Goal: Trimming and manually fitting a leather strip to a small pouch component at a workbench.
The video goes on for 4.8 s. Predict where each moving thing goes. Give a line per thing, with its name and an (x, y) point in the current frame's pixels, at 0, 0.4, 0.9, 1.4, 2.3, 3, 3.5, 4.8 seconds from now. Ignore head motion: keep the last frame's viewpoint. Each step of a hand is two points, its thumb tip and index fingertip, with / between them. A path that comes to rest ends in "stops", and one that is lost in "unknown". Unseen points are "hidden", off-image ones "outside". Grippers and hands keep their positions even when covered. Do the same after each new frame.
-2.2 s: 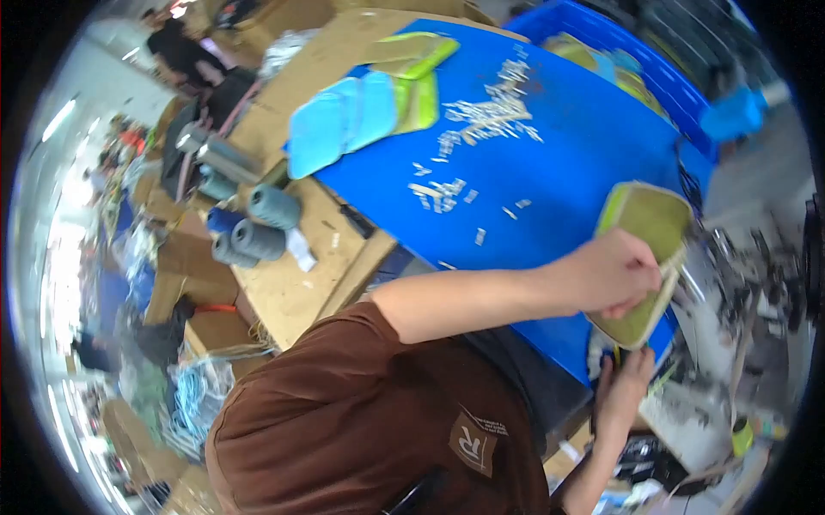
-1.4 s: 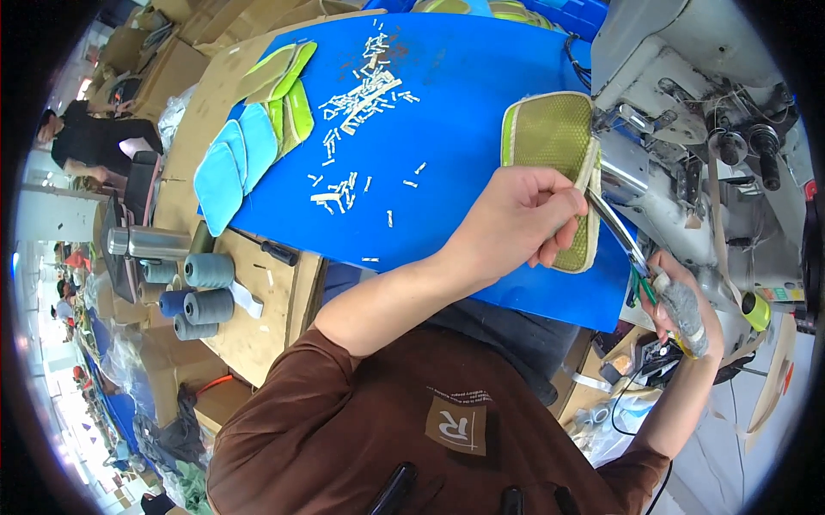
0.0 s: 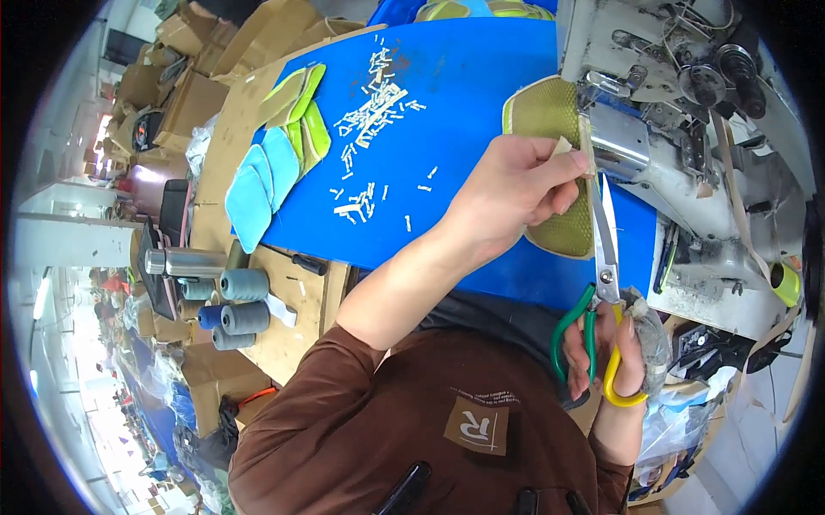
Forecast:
scissors with green and yellow handles: (606, 294) (602, 288) (601, 280) (602, 256) (676, 234) (692, 230) (680, 286) (615, 282)
long beige leather strip: (561, 149) (561, 150) (561, 151) (557, 154) (566, 120) (566, 120) (534, 113) (540, 133)
left hand: (583, 155)/(578, 186) (583, 158)/(582, 187) (585, 161)/(579, 186) (580, 169)/(569, 179) (572, 124)/(564, 119) (573, 129)/(567, 122) (544, 118)/(538, 100) (572, 145)/(558, 120)
right hand: (637, 316)/(577, 316) (630, 313)/(572, 306) (636, 297)/(573, 304) (641, 258)/(565, 283) (678, 261)/(672, 243) (680, 257)/(709, 234) (654, 325)/(688, 290) (627, 308)/(639, 285)

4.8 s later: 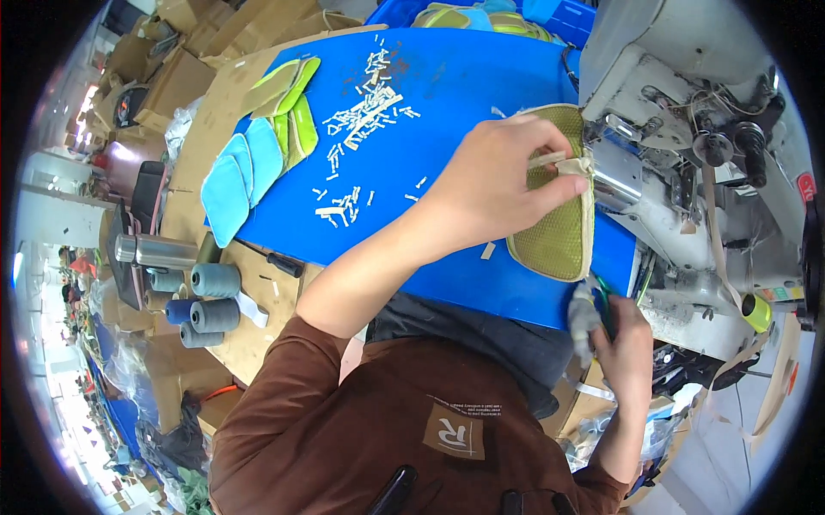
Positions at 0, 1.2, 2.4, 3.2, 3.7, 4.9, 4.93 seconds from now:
olive mesh pouch panel with blue back: (552, 200) (550, 199) (551, 202) (545, 192) (544, 192) stops
long beige leather strip: (544, 160) (562, 172) (561, 166) (568, 173) (568, 198) (408, 275) (409, 274)
left hand: (574, 175)/(562, 149) (584, 187)/(577, 184) (572, 173)/(558, 174) (575, 185)/(560, 186) (575, 199)/(583, 191) (550, 204)/(582, 190) (550, 203)/(582, 189)
right hand: (602, 327)/(615, 307) (589, 213)/(584, 201) (592, 192)/(580, 193) (585, 194)/(578, 197) stops

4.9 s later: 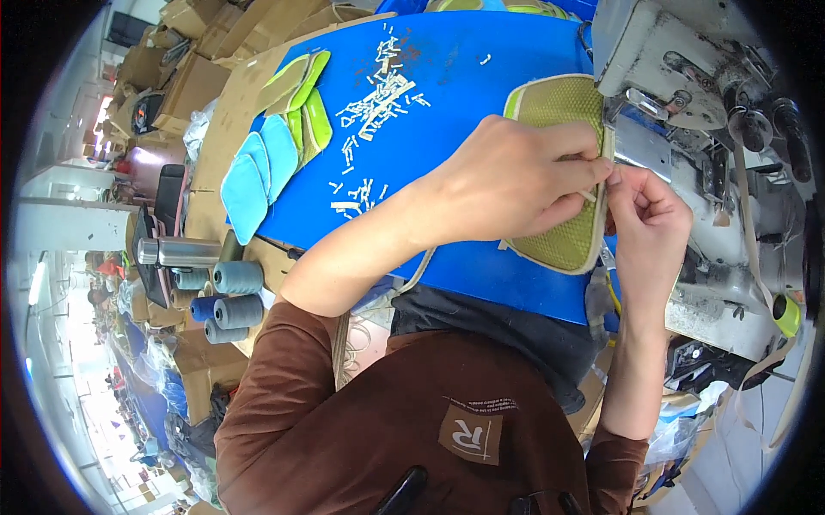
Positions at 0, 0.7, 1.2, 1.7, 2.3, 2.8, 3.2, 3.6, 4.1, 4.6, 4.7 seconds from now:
olive mesh pouch panel with blue back: (558, 174) (561, 172) (571, 156) (576, 131) (580, 119) (536, 148) (475, 139) outside hidden hidden hidden
scissors with green and yellow handles: (603, 286) hidden hidden hidden (607, 276) (590, 273) (581, 252) (580, 231) (571, 220) stops
long beige leather strip: (420, 270) (419, 263) (412, 278) (414, 275) hidden hidden hidden (509, 72) (472, 302) (465, 311) (472, 321)
olive mesh pouch panel with lime band and blue back: (244, 197) (244, 197) (244, 197) (244, 197) (244, 197) (244, 197) (244, 197) (244, 197) (244, 197) (239, 171) (248, 162)
left hand: (570, 190)/(605, 173) (568, 176)/(602, 153) (567, 181)/(596, 153) (578, 234)/(595, 146) (595, 203)/(595, 129) (495, 198)/(519, 154) (445, 156)/(449, 119) (518, 82)/(525, 102) (340, 152)/(324, 130) (240, 189)/(240, 175) (228, 169)/(228, 151)
right hand: (607, 175)/(599, 177) (597, 186)/(586, 178) (597, 183)/(582, 176) (612, 172)/(591, 175) (619, 312)/(636, 272) (571, 299)/(607, 275) (553, 266)/(594, 247) (583, 261)/(598, 230) (535, 241)/(523, 251) (582, 231)/(567, 233) (569, 243)/(558, 239)

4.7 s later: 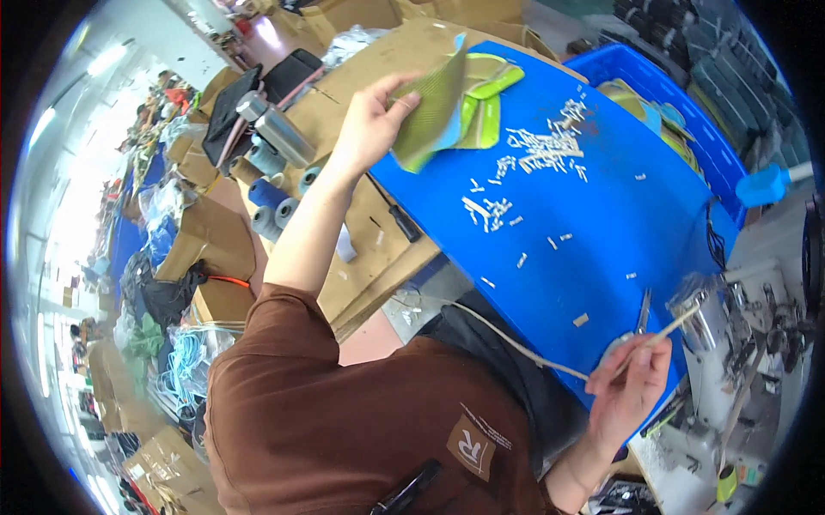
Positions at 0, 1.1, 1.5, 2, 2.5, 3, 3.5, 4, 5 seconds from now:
long beige leather strip: (548, 363) (583, 372) (585, 378) (586, 369) (605, 387) (599, 387) (616, 364) (623, 346) (608, 381)
olive mesh pouch panel with lime band and blue back: (433, 109) (596, 325) (597, 328) (643, 346) (636, 292) (617, 306) (643, 292) (653, 273) (691, 287)
left hand: (415, 101)/(422, 86) (640, 296)/(646, 291) (628, 327)/(642, 313) (613, 342)/(637, 335) (586, 326)/(624, 351) (660, 301)/(665, 292) (697, 279)/(696, 269) (705, 264)/(713, 266) (669, 328)/(691, 322)
right hand: (648, 346)/(641, 339) (630, 359)/(636, 363) (631, 369)/(638, 374) (629, 375)/(648, 363) (630, 391)/(649, 373) (645, 348)/(644, 355) (688, 316)/(675, 322) (692, 302)/(674, 313) (611, 423)/(625, 400)

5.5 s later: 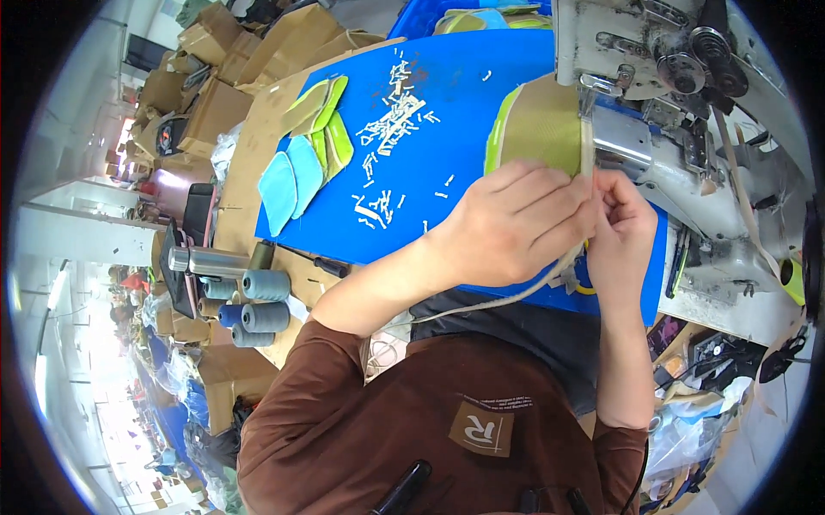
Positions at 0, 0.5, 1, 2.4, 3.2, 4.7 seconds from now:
long beige leather strip: (541, 283) (534, 230) (524, 230) (526, 222) (531, 239) (509, 222)
olive mesh pouch panel with lime band and blue back: (538, 142) (547, 117) (556, 115) (554, 113) (549, 134) (553, 120)
left hand: (566, 231)/(586, 208) (566, 182)/(582, 164) (557, 174)/(580, 158) (554, 164)/(581, 149) (564, 188)/(581, 163) (558, 155)/(569, 137)
right hand: (583, 184)/(576, 180) (574, 160)/(566, 157) (545, 165)/(541, 161) (558, 166)/(550, 169) (583, 158)/(564, 152) (547, 164)/(546, 161)

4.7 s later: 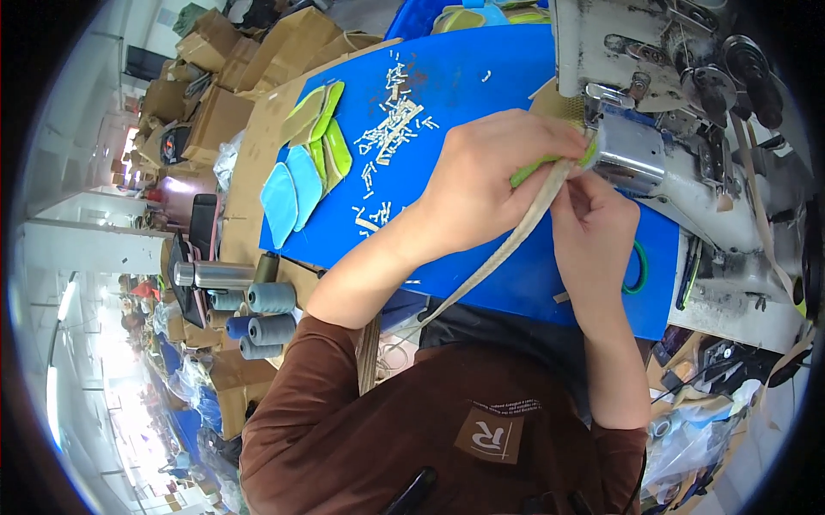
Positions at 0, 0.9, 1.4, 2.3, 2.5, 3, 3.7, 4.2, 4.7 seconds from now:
long beige leather strip: (513, 242) (510, 244) (525, 261) (528, 272) (529, 278) (530, 264) (526, 245) (519, 235) (514, 234)
olive mesh pouch panel with lime band and blue back: (559, 129) (561, 114) (532, 207) (560, 155) (560, 148) (575, 137) (573, 120) (552, 101) (550, 101)
left hand: (565, 170)/(577, 149) (559, 178)/(581, 165) (564, 196)/(587, 178) (573, 212)/(586, 188) (574, 224)/(590, 204) (574, 207)/(587, 179) (575, 180)/(588, 155) (571, 166)/(585, 149) (564, 180)/(581, 167)
right hand: (554, 176)/(553, 172) (549, 178)/(549, 167) (566, 182)/(558, 166) (592, 197)/(573, 170) (599, 196)/(579, 170) (597, 196)/(588, 180) (583, 173)/(566, 164) (561, 166)/(556, 168) (542, 177)/(547, 165)

